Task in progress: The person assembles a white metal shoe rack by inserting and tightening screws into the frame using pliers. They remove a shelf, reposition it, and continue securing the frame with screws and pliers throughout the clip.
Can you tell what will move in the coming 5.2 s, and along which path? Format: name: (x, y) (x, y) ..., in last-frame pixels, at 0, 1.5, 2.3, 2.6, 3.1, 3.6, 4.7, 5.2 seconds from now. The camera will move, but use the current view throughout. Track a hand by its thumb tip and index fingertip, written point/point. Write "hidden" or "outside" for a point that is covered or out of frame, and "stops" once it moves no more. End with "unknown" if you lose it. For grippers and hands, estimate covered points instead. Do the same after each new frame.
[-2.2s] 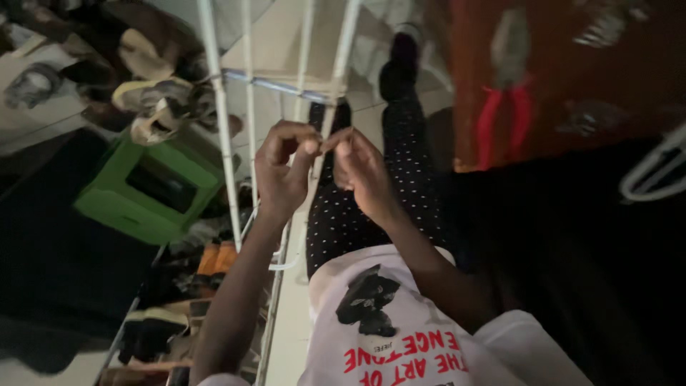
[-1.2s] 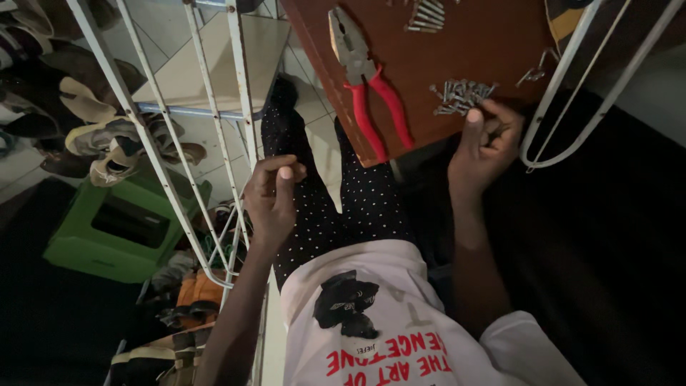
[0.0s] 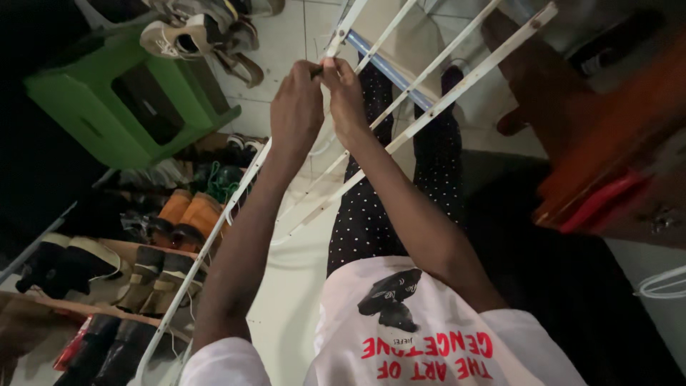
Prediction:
white metal shoe rack frame: (370, 113) (360, 111) (355, 105) (356, 108) (364, 105) stops
small dark-handled screwdriver: hidden hidden (300, 27) (289, 35) (296, 31) (296, 32) hidden hidden
left hand: (318, 82)/(313, 72) (327, 62)/(326, 46) (331, 67)/(320, 56) (325, 68)/(319, 68) (326, 63)/(325, 51) (325, 68)/(324, 49) (326, 61)/(330, 37) (328, 67)/(321, 58)
right hand: (329, 61)/(319, 64) (336, 62)/(324, 66) (332, 55)/(320, 60) (338, 51)/(321, 56) (340, 48)/(325, 44) (339, 41)/(324, 49) (340, 45)/(329, 56) (337, 42)/(325, 45)

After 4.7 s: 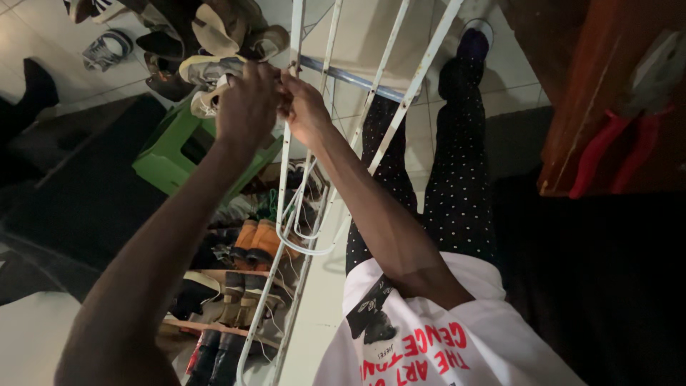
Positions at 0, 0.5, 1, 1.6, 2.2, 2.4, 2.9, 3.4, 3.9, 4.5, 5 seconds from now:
left hand: (268, 97)/(263, 76) (277, 99)/(269, 94) (280, 97)/(269, 93) (284, 103)/(279, 100) (286, 88)/(279, 85) (279, 100)/(271, 78) (276, 92)/(267, 79) (284, 86)/(277, 79) (288, 82)/(279, 85) (285, 99)/(279, 97) (286, 94)/(277, 88)
right hand: (286, 72)/(281, 85) (282, 71)/(274, 78) (286, 70)/(275, 86) (287, 68)/(273, 75) (292, 67)/(283, 87) (290, 63)/(286, 80) (285, 62)/(281, 77) (289, 63)/(281, 77) (295, 65)/(280, 79) (298, 64)/(280, 76) (298, 59)/(274, 64)

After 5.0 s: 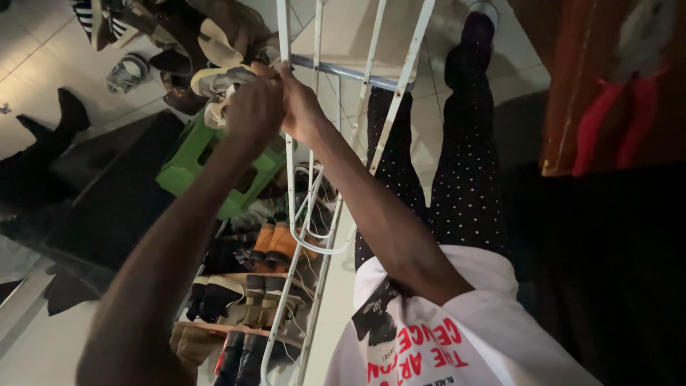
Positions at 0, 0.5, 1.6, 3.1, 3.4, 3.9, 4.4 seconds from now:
white metal shoe rack frame: (340, 115) (339, 117) (329, 114) (329, 111) stops
left hand: (277, 105)/(268, 101) (267, 106)/(257, 98) (259, 92)/(250, 79) (264, 97)/(258, 88) (262, 90)/(258, 86) stops
right hand: (283, 70)/(261, 78) (278, 70)/(264, 82) (412, 93)/(403, 54) (398, 80)/(382, 52) stops

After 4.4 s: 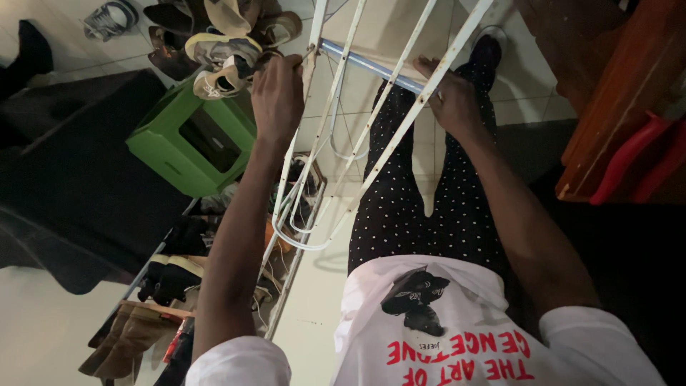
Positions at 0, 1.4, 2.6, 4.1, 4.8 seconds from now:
small dark-handled screwdriver: (255, 66) hidden hidden hidden (268, 54)
left hand: (300, 69)/(296, 64) (304, 87)/(286, 63) (295, 70)/(289, 65) (299, 76)/(292, 75) (297, 69)/(286, 62)

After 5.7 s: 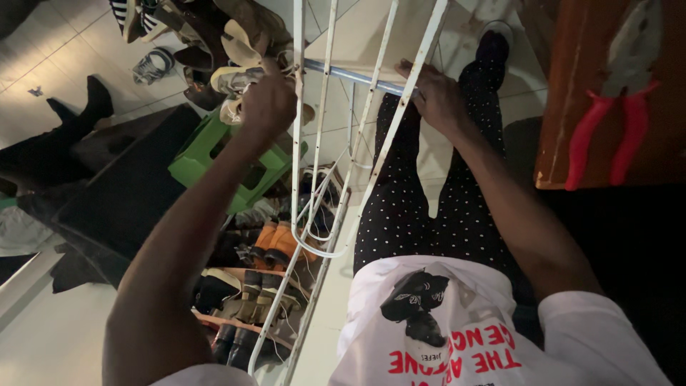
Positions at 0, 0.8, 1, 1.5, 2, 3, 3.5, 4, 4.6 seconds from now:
white metal shoe rack frame: (345, 114) (345, 114) (343, 112) (345, 109) (345, 112) (345, 113) (345, 114) (347, 114) (376, 100)
wooden shelf board with blue edge: (361, 46) (364, 46) (362, 45) (363, 42) (364, 45) (365, 46) (365, 47) (366, 46) (428, 50)
small dark-handled screwdriver: hidden (261, 70) (260, 71) (259, 73) (259, 72) (261, 70) (270, 68) (281, 67) (637, 145)
left hand: (288, 87)/(276, 78) (293, 76)/(282, 56) (296, 75)/(287, 63) (302, 70)/(292, 69) (304, 93)/(295, 61) (300, 73)/(290, 56) (303, 72)/(290, 62) (290, 65)/(297, 69) (630, 130)/(676, 113)
right hand: (409, 90)/(399, 65) (410, 92)/(399, 66) (408, 90)/(399, 66) (407, 89)/(400, 65) (408, 92)/(398, 66) (412, 92)/(401, 64) (413, 90)/(401, 64) (413, 88)/(402, 64) (525, 93)/(515, 74)

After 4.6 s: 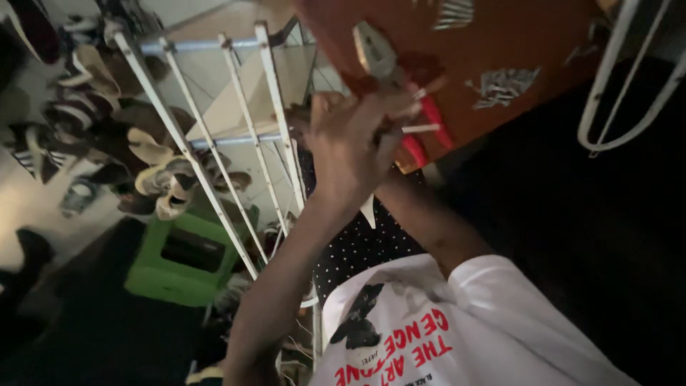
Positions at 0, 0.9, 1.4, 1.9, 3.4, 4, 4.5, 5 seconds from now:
white metal shoe rack frame: (241, 161) (241, 161) (241, 161) (207, 185) (195, 206) (188, 219) (196, 208) (288, 212)
wooden shelf board with blue edge: (252, 102) (261, 89) (257, 88) (265, 91) (360, 126) (378, 126) (566, 113) outside
left hand: (396, 119)/(406, 99) (339, 128)/(340, 115) (241, 199)/(250, 202) (204, 140)/(204, 126) (180, 164)/(188, 153) (173, 179)/(174, 167) (263, 140)/(259, 111) (270, 9)/(307, 34)
right hand: (349, 107)/(333, 96) (305, 106)/(303, 111) (309, 110)/(287, 95) (318, 112)/(295, 98) (426, 195)/(437, 178) (438, 191)/(450, 177) outside outside

